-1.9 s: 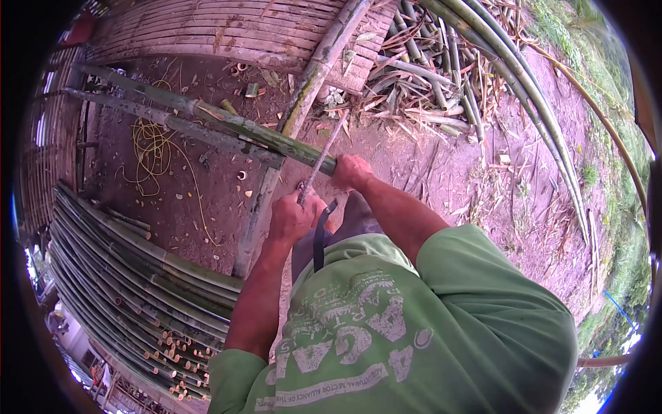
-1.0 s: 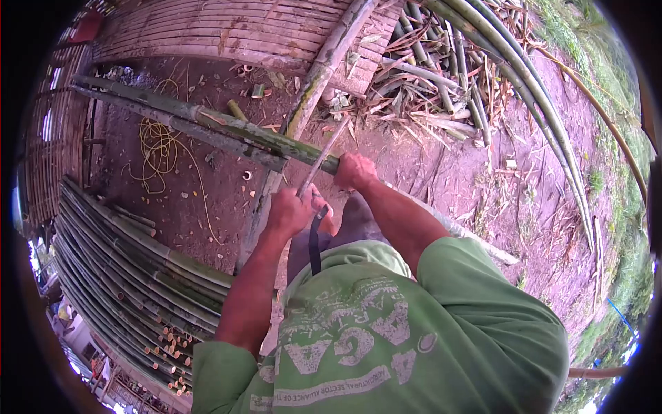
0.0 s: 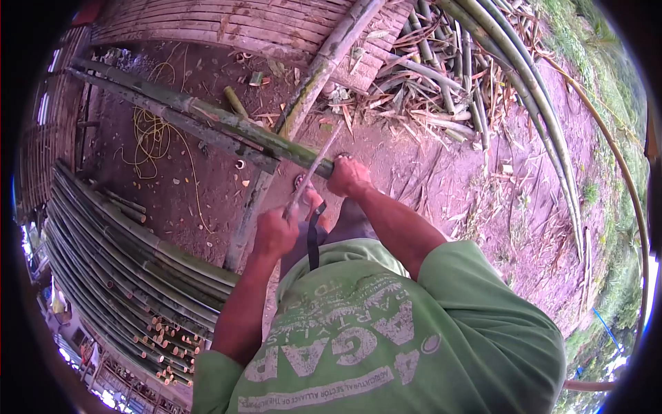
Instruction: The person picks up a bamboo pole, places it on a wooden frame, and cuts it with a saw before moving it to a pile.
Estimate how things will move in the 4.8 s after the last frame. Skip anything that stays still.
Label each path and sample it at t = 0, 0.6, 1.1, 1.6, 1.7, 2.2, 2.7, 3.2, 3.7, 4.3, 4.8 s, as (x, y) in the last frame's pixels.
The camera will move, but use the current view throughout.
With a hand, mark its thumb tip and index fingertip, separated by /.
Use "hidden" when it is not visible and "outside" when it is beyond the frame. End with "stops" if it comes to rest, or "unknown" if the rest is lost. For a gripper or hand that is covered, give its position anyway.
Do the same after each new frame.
hacksaw: (314, 168) (296, 214) (315, 179) (317, 172) (311, 184) (304, 218) (280, 250) (290, 288) (304, 321) (297, 308) (305, 310)
dark green bamboo pole: (194, 107) (176, 116) (173, 115) (173, 115) (173, 115) (173, 115) (173, 115) (148, 133) (144, 241) (140, 209) (139, 273)
thin pale bamboo piece: hidden (330, 170) (340, 165) (373, 195) (392, 174) (568, 19) hidden hidden hidden hidden hidden
left hand: (296, 209)/(289, 214) (281, 263)/(276, 262) (303, 220)/(295, 222) (310, 197)/(302, 196) (302, 211)/(296, 218) (296, 245)/(286, 247) (288, 286)/(286, 294) (306, 309)/(308, 311) (318, 337)/(320, 336) (313, 329)/(317, 329) (324, 330)/(326, 330)
right hand: (341, 176)/(343, 168) (332, 184)/(338, 172) (324, 176)/(340, 164) (352, 191)/(362, 183) (392, 188)/(398, 179) (496, 26)/(482, 13) (362, 126)/(365, 101) (287, 177)/(289, 144) (269, 273)/(267, 254) (292, 240)/(288, 214) (263, 274)/(256, 248)

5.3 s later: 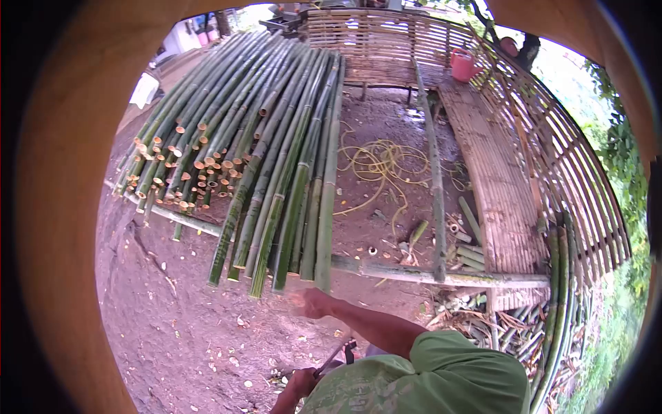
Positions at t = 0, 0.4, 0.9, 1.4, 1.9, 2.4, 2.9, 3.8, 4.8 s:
hacksaw: (332, 355) (358, 342) (417, 330) (440, 297) (466, 275) (474, 270) (452, 254) (463, 251) (471, 258)
thick yellow-green bamboo pole: (564, 279) (564, 279) (564, 279) (559, 285) (549, 282) (506, 294) (480, 196) (485, 195) (470, 191)
long tapering green bamboo pole: outside outside outside hidden hidden hidden (510, 320) hidden hidden
left hand: (326, 376)/(317, 378) (342, 360)/(330, 363) (401, 346)/(386, 349) (428, 329)/(421, 347) (461, 292)/(452, 306) (468, 288)/(461, 301) (444, 275)/(432, 279) (455, 269)/(442, 273) (466, 276)/(452, 283)
right hand: (292, 315)/(288, 293) (463, 361)/(468, 362) (498, 373)/(507, 373) (552, 353)/(561, 348) (543, 356)/(551, 348) (506, 373)/(512, 365) (494, 257)/(501, 251) (483, 386)/(499, 377) (475, 365)/(479, 366)

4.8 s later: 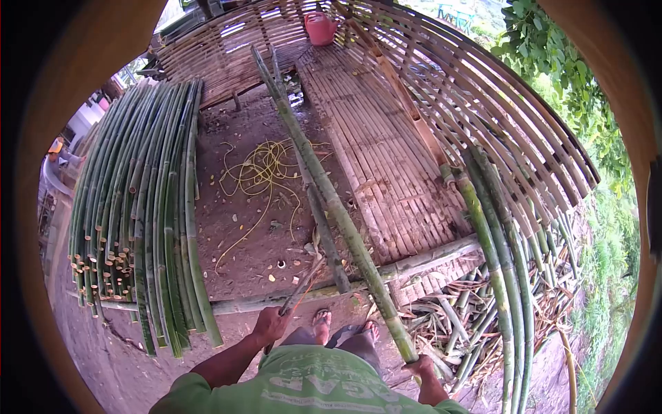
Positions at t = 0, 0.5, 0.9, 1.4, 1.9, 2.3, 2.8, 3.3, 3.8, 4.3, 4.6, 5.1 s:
hacksaw: (301, 287) (298, 288) (302, 285) (302, 285) (300, 286) (295, 285) (273, 286) (339, 292) (345, 295) (355, 313) (359, 327) (369, 344)
thick yellow-green bamboo pole: (321, 181) (310, 182) (315, 181) (314, 186) (319, 185) (323, 183) (326, 202) (326, 199) (327, 202) (323, 217) (324, 225) (333, 240)
long tapering green bamboo pole: hidden hidden hidden hidden hidden hidden (380, 369) outside outside outside hidden hidden
left hand: (293, 313)/(284, 321) (293, 313)/(285, 320) (296, 311)/(286, 318) (298, 310)/(288, 319) (296, 310)/(288, 318) (292, 308)/(286, 315) (250, 313)/(246, 316) (300, 312)/(291, 314) (304, 313)/(297, 314) (316, 325)/(311, 324) (321, 341)/(316, 339) (336, 360)/(329, 358)
right hand: (401, 369)/(412, 363) (372, 350)/(388, 333) (384, 383)/(393, 375) (376, 377)/(389, 371) (374, 371)/(388, 359) (368, 350)/(384, 331) (359, 336)/(374, 322) (362, 335)/(373, 323) (364, 334)/(374, 322) (358, 350)/(367, 340) (350, 360)/(363, 350) (352, 368)/(368, 358)

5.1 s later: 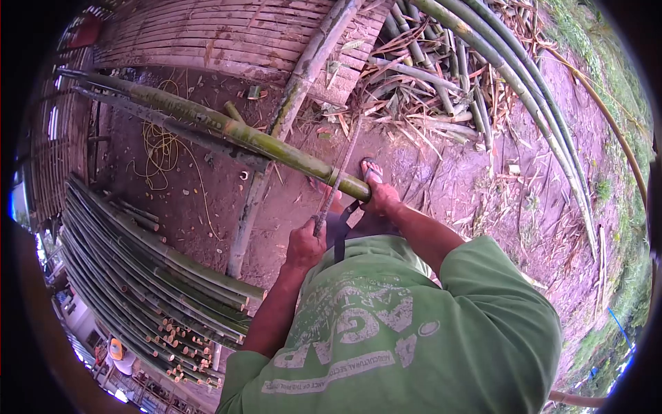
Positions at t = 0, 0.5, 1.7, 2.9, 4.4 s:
hacksaw: (340, 174) (323, 219) (340, 174) (326, 208) (337, 166)
thick yellow-green bamboo pole: (217, 122) (215, 122) (215, 124) (213, 126) (215, 136)
left hand: (324, 223)/(318, 227) (308, 282)/(300, 283) (332, 222)/(323, 229) (317, 261)/(308, 259) (333, 201)/(323, 203)
right hand: (363, 207)/(369, 182) (350, 195)/(350, 180) (353, 190)/(352, 177) (351, 193)/(349, 175) (353, 188)/(354, 169)

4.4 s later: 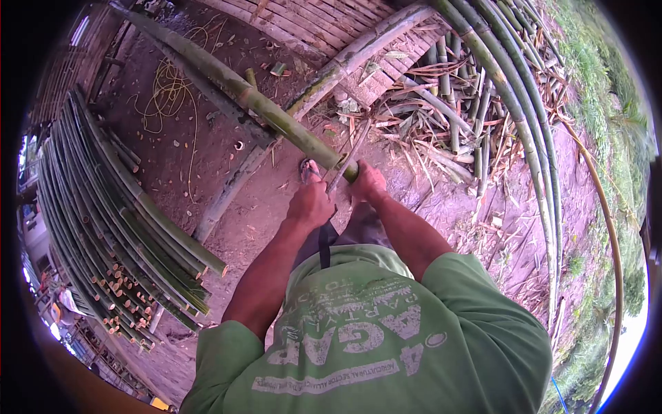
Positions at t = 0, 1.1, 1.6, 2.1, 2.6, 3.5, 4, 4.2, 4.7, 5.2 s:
hacksaw: (349, 158) (312, 235) (270, 253) (240, 290) (237, 292) (250, 303) (248, 286) (245, 275) (218, 269) (168, 215)
thick yellow-green bamboo pole: (238, 88) (212, 68) (196, 74) (161, 123) (148, 128) (103, 265) (102, 263) hidden hidden hidden
long tapering green bamboo pole: hidden (377, 170) (322, 130) (322, 130) (322, 130) (322, 130) (322, 130) (342, 137) (327, 119) outside
left hand: (334, 191)/(322, 191) (288, 276)/(281, 278) (271, 302)/(273, 306) (247, 323)/(250, 326) (246, 324)/(252, 327) (263, 326)/(270, 330) (255, 315)/(258, 316) (244, 303)/(245, 305) (211, 319)/(213, 318) (184, 277)/(190, 284)
right hand: (353, 186)/(358, 169) (301, 89)/(311, 65) (306, 168)/(315, 141) (258, 229)/(262, 200) (263, 223)/(265, 190) (174, 340)/(160, 321) (303, 213)/(301, 190) (372, 196)/(391, 164) (366, 187)/(380, 170) outside

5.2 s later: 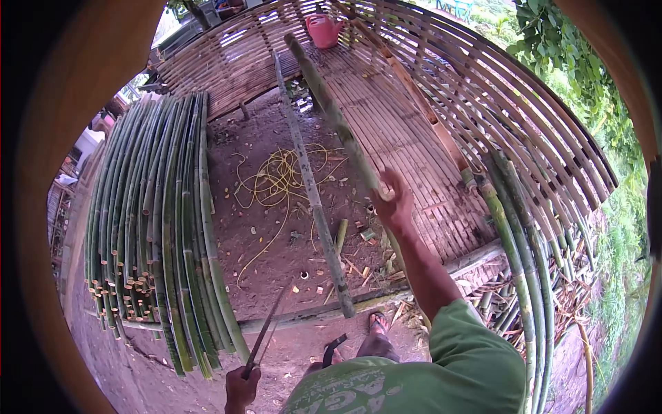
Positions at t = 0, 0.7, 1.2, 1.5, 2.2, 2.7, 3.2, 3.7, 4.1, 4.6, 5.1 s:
hacksaw: (268, 326) (310, 320) (317, 311) (318, 303) (311, 292) (314, 289) (324, 298) (320, 309) (318, 314) (338, 315) (362, 320)
long tapering green bamboo pole: (339, 124) (405, 170) (376, 151) (345, 158) (329, 154) (329, 183) (341, 198) (336, 194) (332, 199) (340, 212) (346, 219)
left hand: (258, 372)/(256, 376) (304, 342)/(294, 347) (310, 336)/(303, 340) (311, 327)/(305, 333) (299, 317)/(296, 320) (304, 310)/(297, 313) (317, 319)/(309, 320) (309, 328)/(302, 326) (294, 327)/(290, 322) (294, 337)/(287, 337) (323, 340)/(315, 339)
right hand: (373, 189)/(389, 169) (463, 325)/(477, 313) (451, 326)/(457, 316) (409, 285)/(418, 279) (345, 185)/(352, 171) (407, 349)/(418, 333) (399, 354)/(409, 343) (392, 343)/(408, 331) (387, 332)/(405, 314) (383, 318)/(397, 319) (393, 315)/(397, 318)

